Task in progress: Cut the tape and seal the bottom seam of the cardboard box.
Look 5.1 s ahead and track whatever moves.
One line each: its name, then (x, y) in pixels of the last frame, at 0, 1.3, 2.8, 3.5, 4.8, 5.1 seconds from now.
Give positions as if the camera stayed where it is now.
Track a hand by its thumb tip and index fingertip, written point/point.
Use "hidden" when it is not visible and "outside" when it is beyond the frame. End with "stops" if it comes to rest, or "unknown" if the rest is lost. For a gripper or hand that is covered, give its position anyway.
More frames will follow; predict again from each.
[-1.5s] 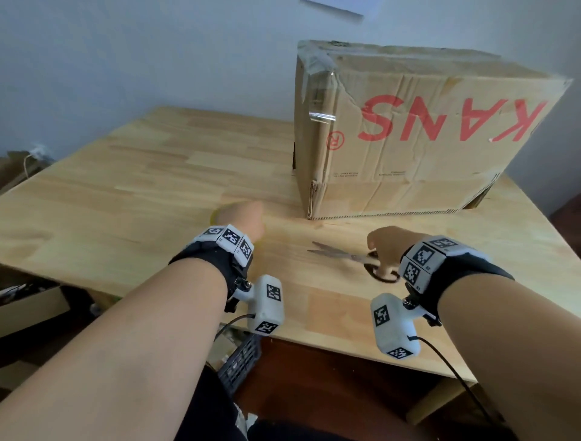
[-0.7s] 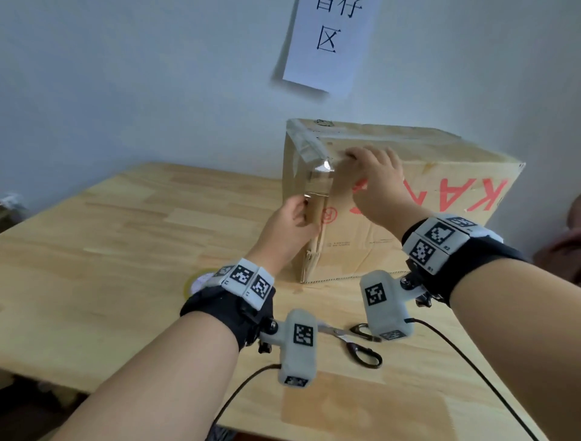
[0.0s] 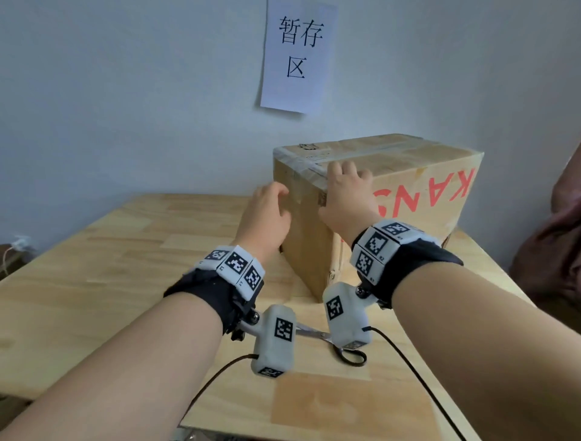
cardboard box with red lettering: (372, 209) (325, 214) (330, 217) (349, 220) (343, 220) (345, 219)
left hand: (281, 207)/(284, 188) (380, 191)/(378, 162) (335, 185)/(337, 165) (302, 192)/(301, 173) (307, 177)/(305, 175) (302, 188)/(303, 171)
right hand: (324, 203)/(330, 171) (405, 196)/(414, 181) (370, 182)/(364, 149) (375, 180)/(378, 188) (309, 171)/(316, 171) (313, 180)/(322, 178)

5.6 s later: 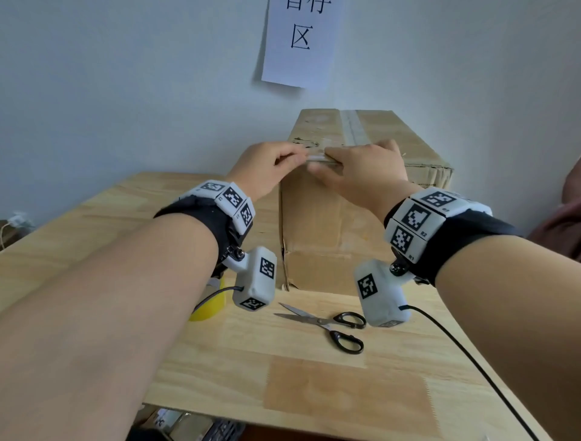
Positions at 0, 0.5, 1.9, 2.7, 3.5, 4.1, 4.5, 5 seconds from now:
cardboard box with red lettering: (354, 205) (353, 205) (354, 205) (352, 202) (351, 202) (340, 200) stops
left hand: (303, 154)/(308, 150) (293, 179)/(303, 148) (353, 152)/(327, 166) (354, 168)/(329, 160) (386, 176)/(355, 157) (403, 184)/(378, 157) (427, 170)/(413, 169) (424, 171)/(420, 156)
right hand: (312, 163)/(335, 171) (318, 164)/(337, 172) (364, 161)/(369, 167) (366, 169)/(367, 163) (408, 188)/(446, 143) (420, 190)/(436, 170) (438, 188)/(435, 197) (420, 193)/(427, 192)

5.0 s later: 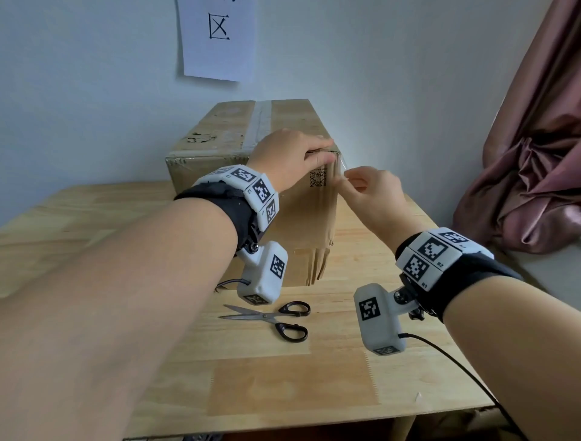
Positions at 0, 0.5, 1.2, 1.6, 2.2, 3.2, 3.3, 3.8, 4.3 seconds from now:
cardboard box with red lettering: (259, 193) (258, 194) (260, 192) (257, 192) (255, 191) (301, 185) (305, 185) (304, 180) (299, 176)
left hand: (333, 155)/(331, 140) (334, 155)/(331, 141) (336, 157)/(318, 147) (313, 168)/(321, 153) (310, 166)/(320, 140) (335, 173)/(296, 151) (334, 171)/(292, 130) (229, 162)/(223, 138) (193, 141)/(190, 132)
right hand: (332, 177)/(343, 175) (374, 163)/(374, 169) (363, 175)/(354, 160) (337, 164)/(330, 162) (322, 182)/(325, 138) (326, 148)/(313, 157) (325, 147)/(305, 151) (308, 167)/(301, 131) (292, 154)/(293, 134)

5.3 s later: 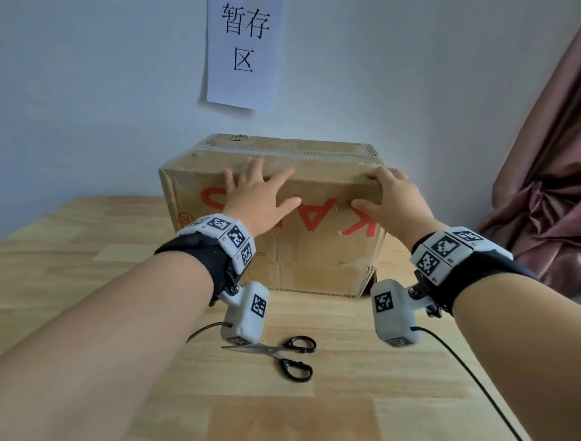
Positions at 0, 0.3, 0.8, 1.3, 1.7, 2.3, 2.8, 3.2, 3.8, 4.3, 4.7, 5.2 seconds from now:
cardboard box with red lettering: (277, 214) (272, 215) (274, 217) (277, 212) (266, 211) (258, 221) (266, 230) stops
yellowish roll of clear tape: (141, 343) (141, 343) (141, 343) (141, 343) (141, 343) (141, 343) (141, 343) (137, 346) (142, 363) (177, 362) (229, 352) (264, 348)
left hand: (298, 194)/(290, 167) (318, 210)/(297, 176) (320, 226)/(292, 179) (261, 205)/(254, 179) (213, 194)/(219, 173) (212, 199)/(183, 166) (173, 248)/(170, 230) (171, 330)/(165, 298) (176, 340)/(180, 308) (212, 333)/(213, 310) (244, 313)/(248, 303) (270, 314)/(270, 303)
right hand: (353, 200)/(367, 176) (348, 206)/(366, 186) (338, 214)/(311, 186) (326, 212)/(325, 170) (295, 186)/(325, 153) (292, 196)/(311, 172) (262, 227)/(260, 206) (210, 307)/(208, 315) (178, 338)/(179, 323) (213, 322)/(214, 325) (255, 302)/(255, 300) (278, 299)/(271, 301)

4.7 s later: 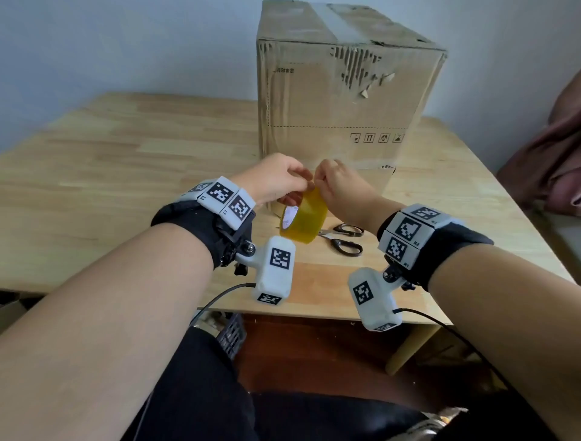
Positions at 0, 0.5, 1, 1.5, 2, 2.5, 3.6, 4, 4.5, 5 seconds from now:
yellowish roll of clear tape: (303, 215) (337, 212) (326, 205) (319, 202) (341, 196) (397, 103) (368, 19) (373, 38) (355, 16) outside
left hand: (312, 186)/(313, 180) (336, 189)/(333, 181) (322, 164)/(322, 168) (306, 154)/(305, 159) (312, 124)/(313, 132) outside (250, 39)/(250, 51) (245, 27)/(238, 34) (215, 5)/(224, 12) outside/(233, 5)
right hand: (320, 177)/(318, 179) (345, 175)/(337, 178) (334, 172)/(344, 139) (312, 164)/(311, 163) (332, 141)/(326, 160) (336, 37)/(348, 63) (301, 4)/(317, 11) (299, 25)/(327, 22) outside outside

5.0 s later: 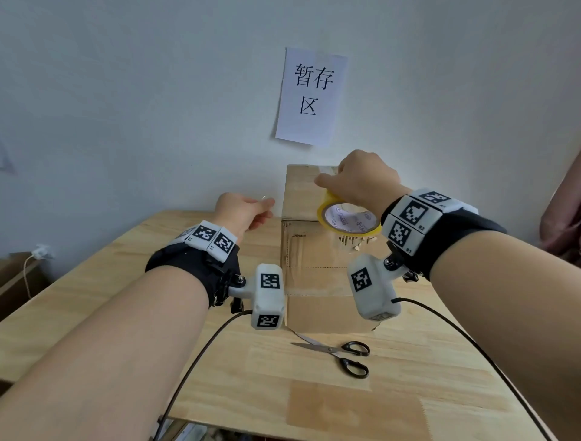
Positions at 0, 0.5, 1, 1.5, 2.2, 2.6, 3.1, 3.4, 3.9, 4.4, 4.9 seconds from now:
yellowish roll of clear tape: (350, 214) (340, 202) (330, 192) (327, 189) (320, 192) (321, 191) (317, 194) (326, 191) (333, 192) (323, 193) (324, 193)
left hand: (273, 202)/(269, 210) (253, 196)/(253, 205) (263, 208)/(251, 219) (260, 210)/(248, 223) (263, 212)/(252, 220) (261, 211)/(252, 218) (271, 233)/(267, 243) (275, 238)/(273, 247) (276, 242)/(271, 255) (273, 270)/(281, 261) (264, 241)/(274, 219)
right hand: (324, 179)/(348, 185) (313, 176)/(340, 181) (320, 173)/(330, 166) (305, 184)/(334, 161) (300, 200)/(321, 169) (300, 199)/(321, 167) (293, 200)/(312, 169) (306, 182)/(334, 156) (315, 178)/(345, 162) (303, 191)/(331, 164) (303, 186)/(332, 167)

